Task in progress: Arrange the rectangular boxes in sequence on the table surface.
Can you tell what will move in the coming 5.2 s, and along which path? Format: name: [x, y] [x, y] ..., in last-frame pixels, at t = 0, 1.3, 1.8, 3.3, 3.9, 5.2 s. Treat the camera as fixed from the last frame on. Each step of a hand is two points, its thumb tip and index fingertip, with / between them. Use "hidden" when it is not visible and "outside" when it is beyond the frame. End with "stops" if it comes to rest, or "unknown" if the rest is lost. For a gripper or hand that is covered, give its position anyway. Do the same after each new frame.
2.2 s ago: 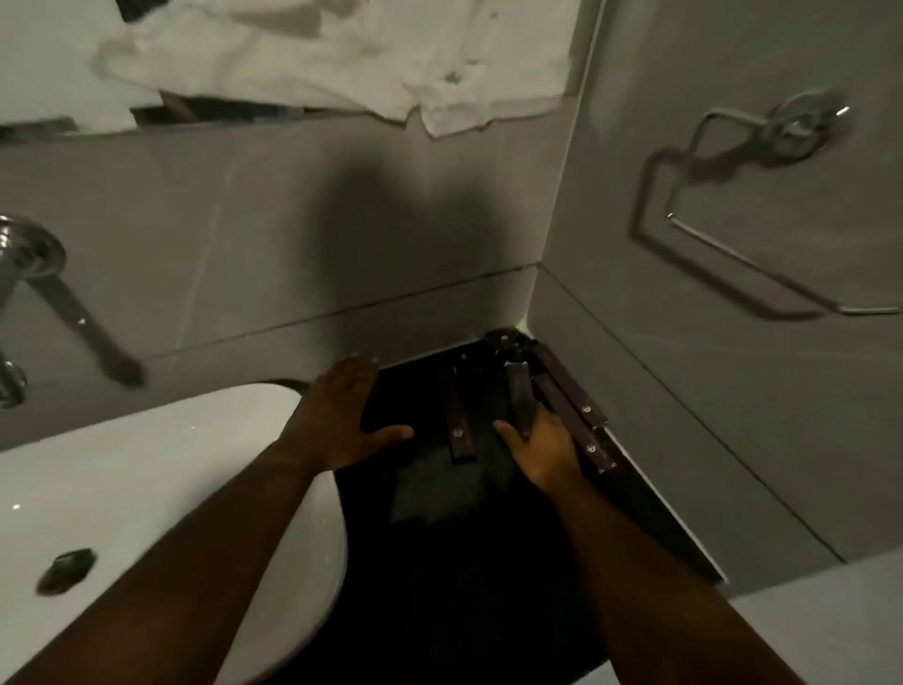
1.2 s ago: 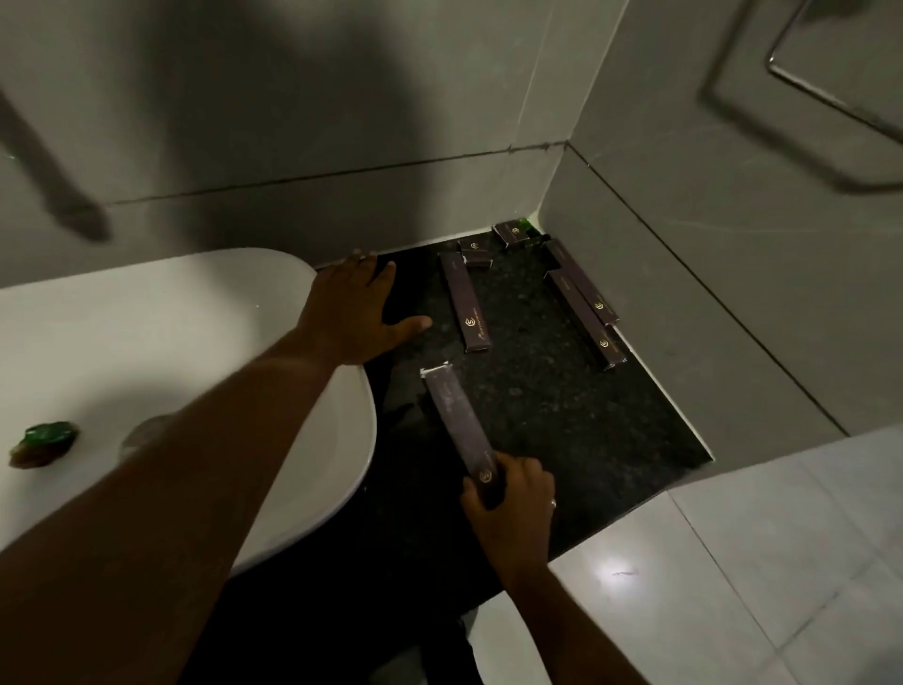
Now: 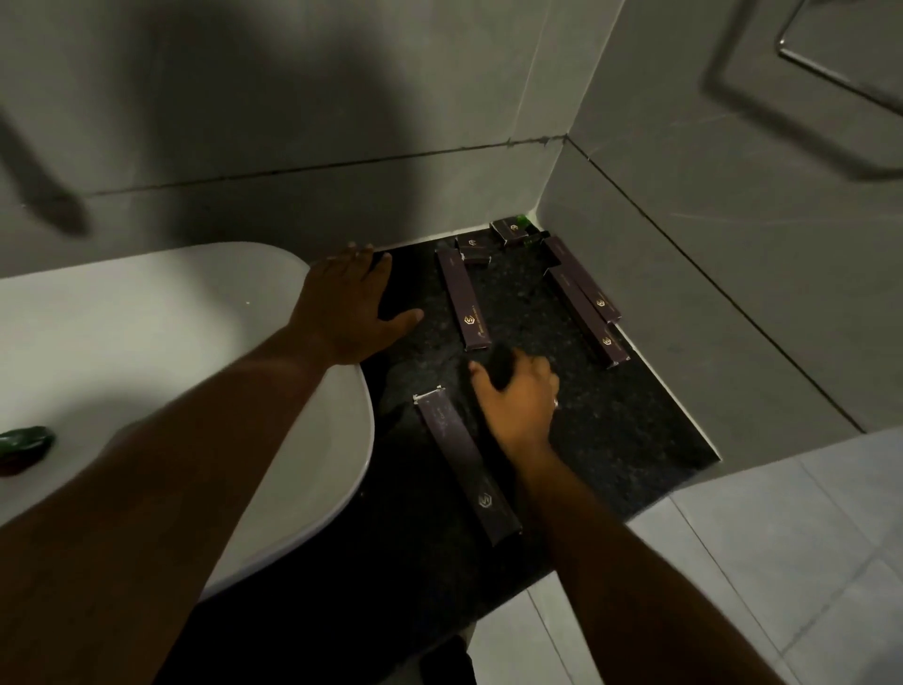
long maroon box: [463, 298] [509, 415] [511, 418] [510, 424] [514, 429] [515, 435]
slim long maroon box: [587, 316] [587, 316] [587, 316] [587, 316] [587, 316] [563, 397]
right hand: [476, 363]/[512, 352] [519, 469]/[542, 448] [520, 474]/[542, 454] [522, 486]/[550, 465] [527, 490]/[552, 471] [578, 439]/[598, 424]

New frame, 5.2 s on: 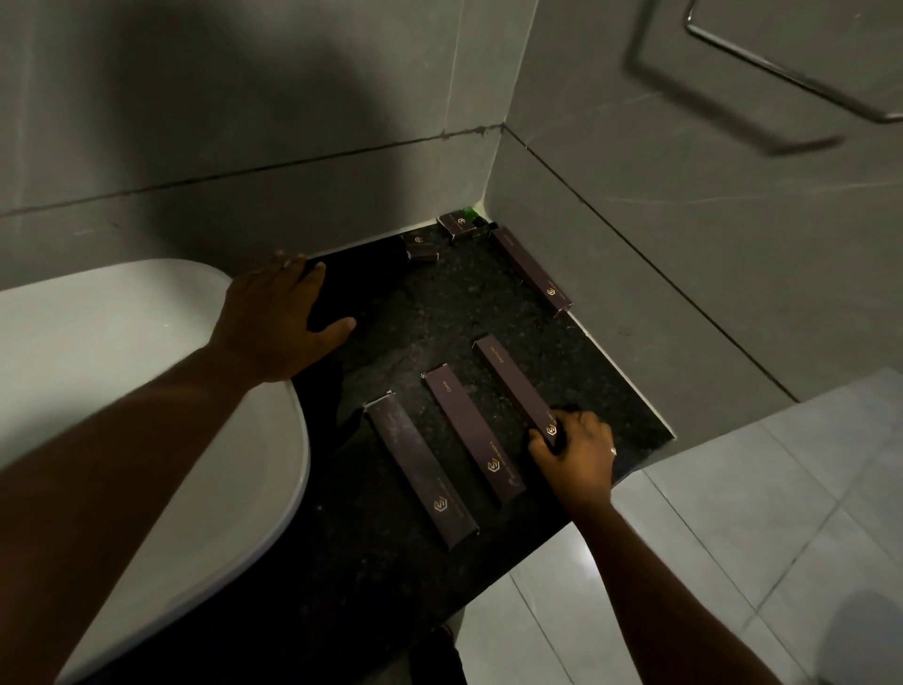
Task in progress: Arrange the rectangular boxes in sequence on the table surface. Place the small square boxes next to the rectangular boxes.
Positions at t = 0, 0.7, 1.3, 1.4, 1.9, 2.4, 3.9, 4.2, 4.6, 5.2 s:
slim long maroon box: [532, 268] [526, 262] [569, 349] [568, 355] [567, 359] [567, 362] [560, 358] stops
small square brown box: [420, 247] [420, 247] [420, 247] [420, 247] [420, 247] [420, 247] [351, 349] stops
left hand: [350, 318]/[313, 270] [348, 316]/[314, 268] [351, 316]/[313, 270] [350, 317]/[316, 271] [352, 316]/[317, 269] [352, 315]/[318, 269] [315, 296]/[297, 250] [313, 298]/[298, 253] [318, 301]/[302, 257] [320, 307]/[307, 252]
right hand: [533, 431]/[553, 414] [542, 305]/[554, 291] [583, 396]/[602, 388] [583, 402]/[603, 393] [582, 405]/[600, 391] [582, 409]/[597, 399] [329, 383]/[370, 370] [337, 365]/[375, 350] [360, 289]/[407, 286] [430, 229]/[449, 223]

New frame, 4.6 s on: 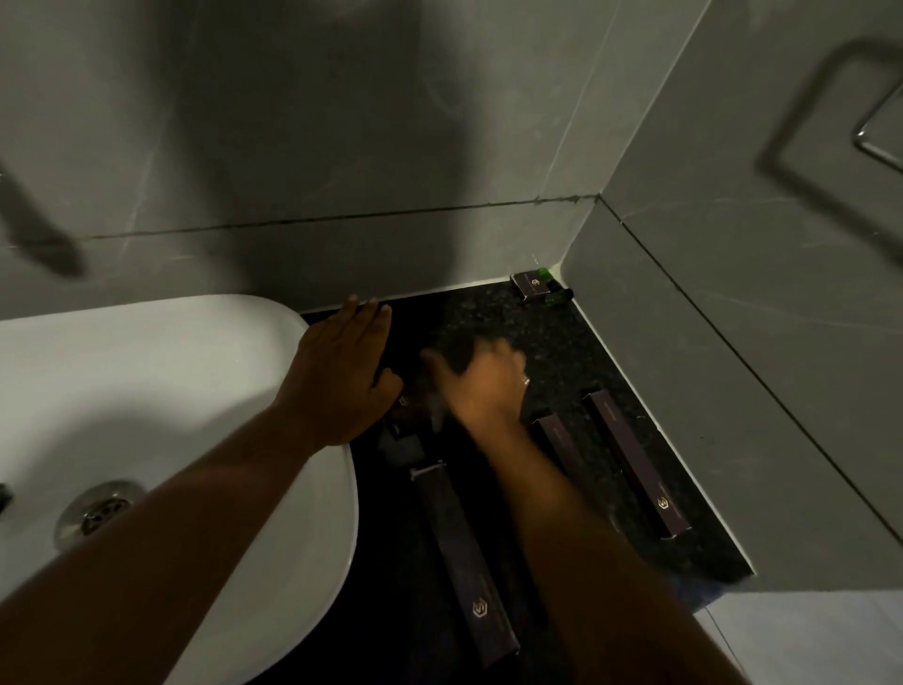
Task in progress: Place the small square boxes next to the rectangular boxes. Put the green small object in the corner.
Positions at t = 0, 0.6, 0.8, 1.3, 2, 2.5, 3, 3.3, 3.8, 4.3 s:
small square brown box: [532, 285] [520, 277] [505, 279] [461, 393] stops
small dark bottle: [559, 297] [559, 297] [559, 297] [559, 297] [559, 297] [554, 294] [530, 350] [529, 367] stops
small green bottle: [547, 278] [547, 278] [547, 278] [547, 278] [547, 278] [547, 278] [547, 278] [547, 278] [530, 283] [565, 300]
left hand: [390, 365]/[379, 311] [391, 371]/[386, 307] [394, 370]/[386, 307] [394, 370]/[383, 307] [396, 372]/[384, 312] [395, 376]/[388, 310] [402, 377]/[386, 314] stops
right hand: [431, 351]/[476, 350] [503, 288]/[522, 282] [490, 299]/[502, 287] [466, 418]/[445, 381] [484, 371]/[484, 328] [552, 289]/[565, 288] [517, 365]/[520, 345] [515, 383]/[523, 347] [533, 279]/[540, 274] [555, 322]/[559, 313]

